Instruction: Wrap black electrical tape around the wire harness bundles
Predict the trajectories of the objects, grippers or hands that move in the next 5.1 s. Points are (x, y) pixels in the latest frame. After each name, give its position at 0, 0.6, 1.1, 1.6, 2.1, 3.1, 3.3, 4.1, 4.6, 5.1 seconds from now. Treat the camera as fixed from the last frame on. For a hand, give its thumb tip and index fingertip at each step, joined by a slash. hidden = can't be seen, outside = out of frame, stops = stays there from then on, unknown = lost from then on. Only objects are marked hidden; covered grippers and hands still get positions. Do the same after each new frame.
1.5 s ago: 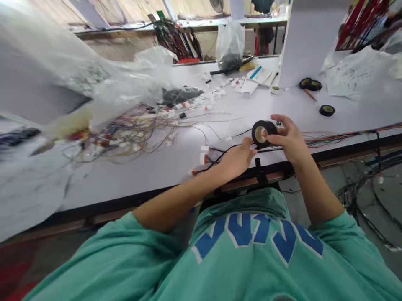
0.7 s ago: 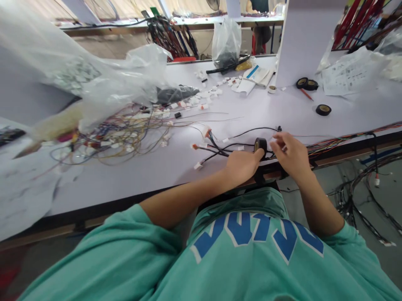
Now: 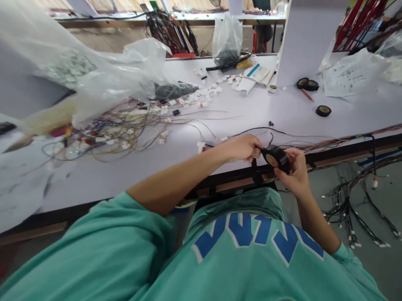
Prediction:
large black electrical tape roll: (276, 159) (261, 144) (266, 140) (272, 146) (274, 156) (266, 151) (270, 149) (278, 162) (270, 144) (293, 143)
multicolored wire harness with black branches: (261, 150) (271, 147) (274, 152) (263, 157) (272, 148) (281, 158) (274, 164) (280, 150) (283, 152) (279, 154)
left hand: (257, 154)/(262, 156) (263, 154)/(260, 155) (272, 158)/(268, 161) (268, 161)/(267, 157) (266, 150)/(269, 152) (272, 169)/(271, 169) (272, 167)/(271, 162) (273, 157)/(277, 153) (279, 159)/(279, 159) (279, 159)/(280, 157)
right hand: (273, 166)/(283, 151) (259, 153)/(256, 145) (264, 158)/(258, 155) (268, 143)/(272, 129) (272, 160)/(270, 153) (281, 162)/(278, 162) (266, 153)/(271, 136) (277, 158)/(273, 155) (280, 156)/(273, 157) (293, 144)/(297, 128)

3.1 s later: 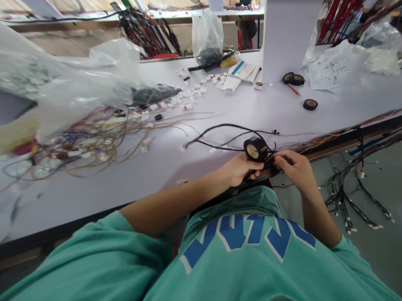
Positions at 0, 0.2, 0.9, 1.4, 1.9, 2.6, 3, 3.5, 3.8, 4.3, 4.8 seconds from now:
large black electrical tape roll: (255, 150) (259, 148) (268, 159) (258, 142) (281, 139) (261, 145) (260, 145) (259, 145) (266, 144) (281, 141) (276, 161)
multicolored wire harness with black branches: (270, 156) (264, 162) (269, 148) (272, 149) (268, 152) (274, 148) (274, 147) (271, 154) (270, 156) (267, 150) (276, 144)
left hand: (263, 167)/(261, 167) (263, 165)/(260, 160) (262, 155)/(266, 151) (269, 156)/(268, 156) (268, 157)/(269, 154) (270, 153)/(263, 156) unknown
right hand: (270, 160)/(268, 159) (255, 152)/(259, 134) (266, 155)/(263, 153) (269, 153)/(263, 155) (280, 141)/(283, 124) (269, 153)/(266, 149) (268, 150)/(267, 153) (265, 143)/(263, 142) (273, 129)/(272, 131) (281, 144)/(283, 129) (273, 151)/(266, 151)

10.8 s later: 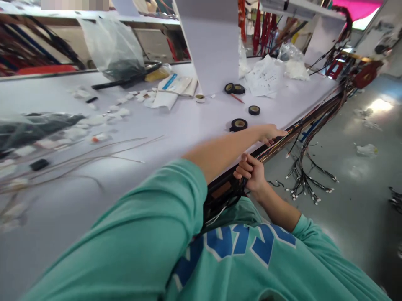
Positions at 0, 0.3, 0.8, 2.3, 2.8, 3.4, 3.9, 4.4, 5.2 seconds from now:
large black electrical tape roll: (239, 125) (239, 125) (239, 125) (239, 125) (239, 125) (239, 125) (239, 125) (239, 125) (289, 142)
multicolored wire harness with black branches: (261, 154) (265, 159) (275, 159) (267, 170) (265, 171) (269, 171) (268, 171) (274, 163) (270, 167)
left hand: (285, 134)/(281, 140) (290, 139)/(292, 146) (276, 159)/(275, 166) (266, 176)/(268, 179) (264, 170)/(266, 171) (263, 180)/(262, 187) (268, 171)/(267, 177) (268, 174)/(263, 178) (264, 173)/(265, 178)
right hand: (244, 153)/(246, 161) (246, 166)/(244, 171) (289, 148)/(285, 149) (267, 156)/(269, 154) (262, 166)/(266, 153) (281, 150)/(280, 153) (279, 152)/(278, 156) (284, 144)/(284, 152) (292, 138)/(292, 137)

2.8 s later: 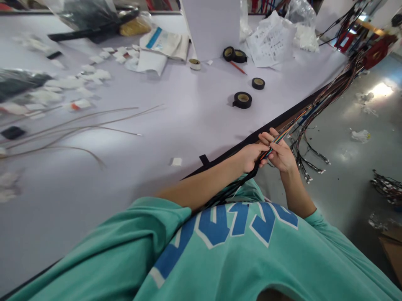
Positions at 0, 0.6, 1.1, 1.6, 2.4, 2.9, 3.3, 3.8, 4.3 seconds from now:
large black electrical tape roll: (242, 100) (242, 100) (242, 100) (242, 100) (299, 119) (280, 160) (282, 159) (265, 115) (269, 118)
multicolored wire harness with black branches: (270, 149) (273, 150) (272, 150) (278, 142) (274, 146) (273, 149) (273, 150) (274, 151) (268, 156)
left hand: (268, 149)/(271, 149) (267, 158)/(267, 164) (271, 150)/(271, 156) (271, 153)/(267, 156) (268, 151)/(270, 156) (269, 157)/(270, 160) (269, 159)/(270, 157) (268, 158)/(270, 159) (263, 160)/(264, 156)
right hand: (267, 144)/(271, 131) (285, 130)/(285, 132) (283, 131)/(283, 135) (289, 124)/(288, 132) (303, 115)/(302, 114) (283, 155)/(281, 157) (286, 149)/(283, 151) (260, 119)/(251, 108) (270, 153)/(269, 157)

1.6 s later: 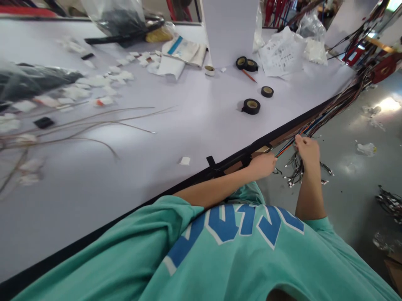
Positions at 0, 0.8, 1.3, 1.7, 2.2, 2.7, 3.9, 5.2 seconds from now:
large black electrical tape roll: (251, 106) (306, 129) (283, 167) (286, 167) (272, 122) (275, 125) stops
multicolored wire harness with black branches: (283, 150) (278, 153) (277, 155) (277, 156) (278, 158) (272, 162) (273, 158) (265, 158)
left hand: (275, 160)/(270, 162) (272, 158)/(273, 163) (273, 164)/(273, 167) (272, 166)/(273, 164) (272, 164)/(273, 166) (266, 166)/(268, 162) (269, 163)/(268, 167) (266, 163)/(262, 157)
right hand: (295, 132)/(293, 140) (309, 125)/(308, 124) (287, 162)/(285, 164) (290, 157)/(287, 158) (266, 126)/(258, 115) (274, 160)/(272, 163) (279, 158)/(273, 152) (268, 158)/(260, 156)

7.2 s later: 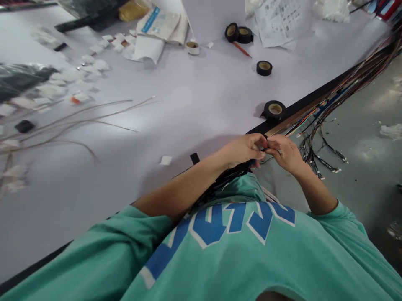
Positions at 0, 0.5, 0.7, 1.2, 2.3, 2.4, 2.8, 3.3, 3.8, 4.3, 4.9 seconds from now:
large black electrical tape roll: (274, 110) (274, 110) (274, 110) (274, 110) (280, 163) (280, 163) (275, 165) (272, 165) (273, 159) (276, 150) (289, 148)
multicolored wire harness with black branches: (264, 149) (267, 148) (268, 149) (268, 151) (274, 151) (274, 151) (275, 153) (274, 151) (275, 147) (285, 157) (280, 159)
left hand: (268, 158)/(266, 149) (274, 156)/(265, 147) (275, 158)/(268, 152) (275, 157)/(271, 159) (270, 158)/(267, 165) (270, 159)/(268, 161) (270, 158)/(266, 157) (267, 158)/(263, 161) (271, 150)/(266, 155) (281, 158)/(280, 163) (287, 161)/(281, 158)
right hand: (265, 149)/(262, 140) (268, 151)/(262, 147) (270, 151)/(264, 148) (273, 156)/(265, 151) (283, 162)/(281, 156) (282, 161)/(280, 156) (273, 158)/(271, 160) (268, 155)/(269, 156) (274, 161)/(270, 154) (275, 159)/(275, 155) (289, 157)/(301, 134)

